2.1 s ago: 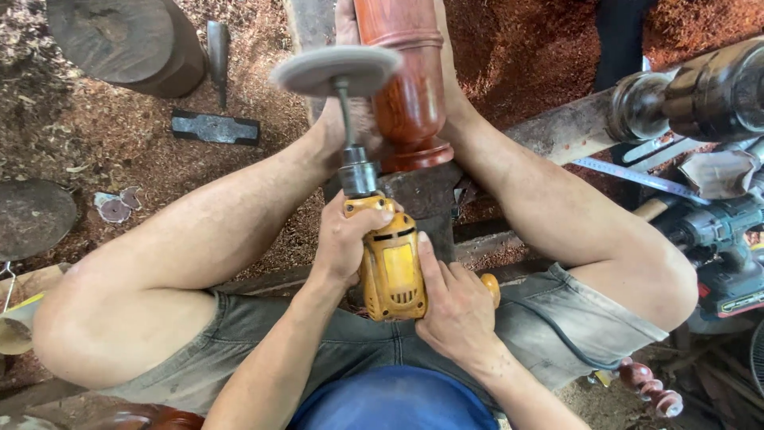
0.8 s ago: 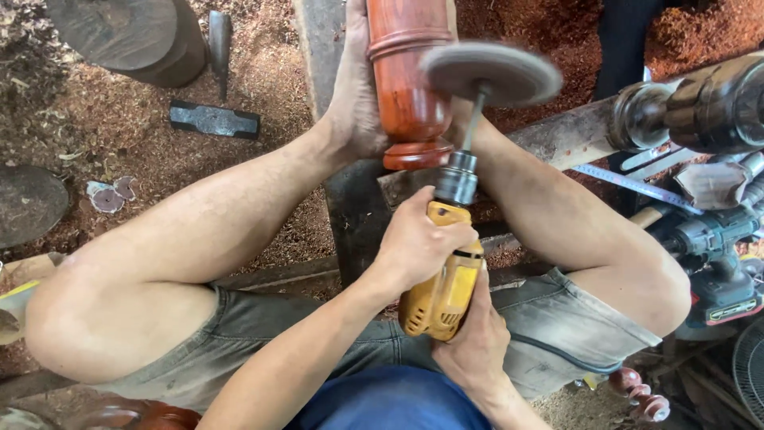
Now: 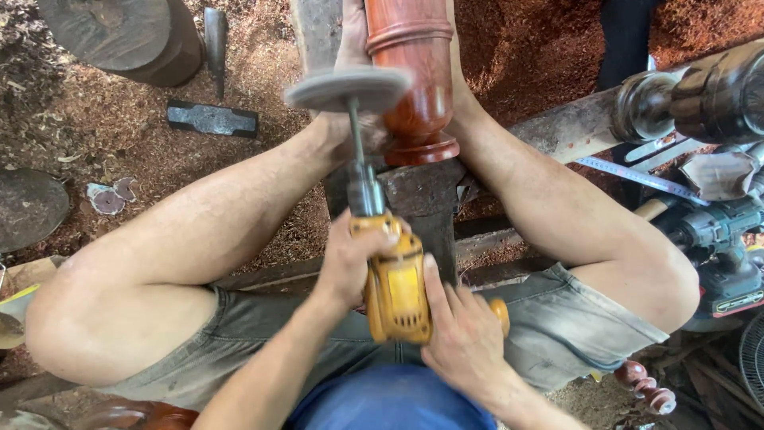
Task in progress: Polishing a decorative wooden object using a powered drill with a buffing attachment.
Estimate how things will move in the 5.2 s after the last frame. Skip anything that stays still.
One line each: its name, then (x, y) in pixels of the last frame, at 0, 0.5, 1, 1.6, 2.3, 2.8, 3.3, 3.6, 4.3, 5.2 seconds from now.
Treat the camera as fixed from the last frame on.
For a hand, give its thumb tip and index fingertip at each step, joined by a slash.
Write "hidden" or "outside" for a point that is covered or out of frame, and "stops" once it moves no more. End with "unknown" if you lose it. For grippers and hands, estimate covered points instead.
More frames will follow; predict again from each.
yellow power drill with buffing disc: (384, 246) (400, 235) (400, 225) (443, 237) (385, 251) (428, 250) (400, 257) (445, 254) (388, 266) (369, 267)
left hand: (390, 236)/(390, 219) (407, 227)/(408, 210) (410, 215)/(409, 199) (462, 228)/(452, 216) (397, 239)/(395, 224) (451, 244)/(439, 229) (416, 249)/(411, 230) (468, 248)/(457, 233) (398, 262)/(397, 241) (374, 259)/(378, 244)
right hand: (435, 334)/(435, 259) (443, 331)/(453, 255) (442, 323)/(455, 246) (446, 328)/(482, 263) (431, 337)/(436, 262) (435, 335)/(473, 273) (433, 351)/(449, 275) (440, 344)/(485, 281) (420, 351)/(433, 284) (412, 346)/(416, 282)

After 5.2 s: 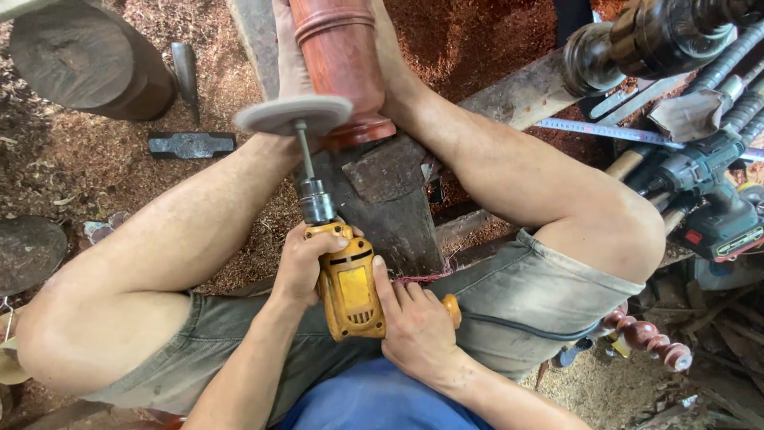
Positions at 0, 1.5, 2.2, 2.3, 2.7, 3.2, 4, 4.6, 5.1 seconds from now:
yellow power drill with buffing disc: (338, 248) (371, 254) (394, 231) (390, 239) (342, 262) (375, 268) (359, 275) (394, 276) (354, 277)
left hand: (340, 240)/(345, 226) (383, 243)/(377, 230) (409, 221)/(401, 208) (404, 230)/(395, 218) (348, 247)/(347, 239) (385, 252)/(378, 241) (366, 261)/(364, 252) (405, 263)/(397, 252) (356, 266)/(357, 254)
right hand: (395, 323)/(385, 256) (413, 339)/(419, 268) (417, 326)/(435, 254) (417, 334)/(434, 263) (406, 349)/(392, 270) (429, 354)/(424, 278) (419, 352)/(411, 278) (440, 355)/(441, 287) (419, 351)/(400, 279)

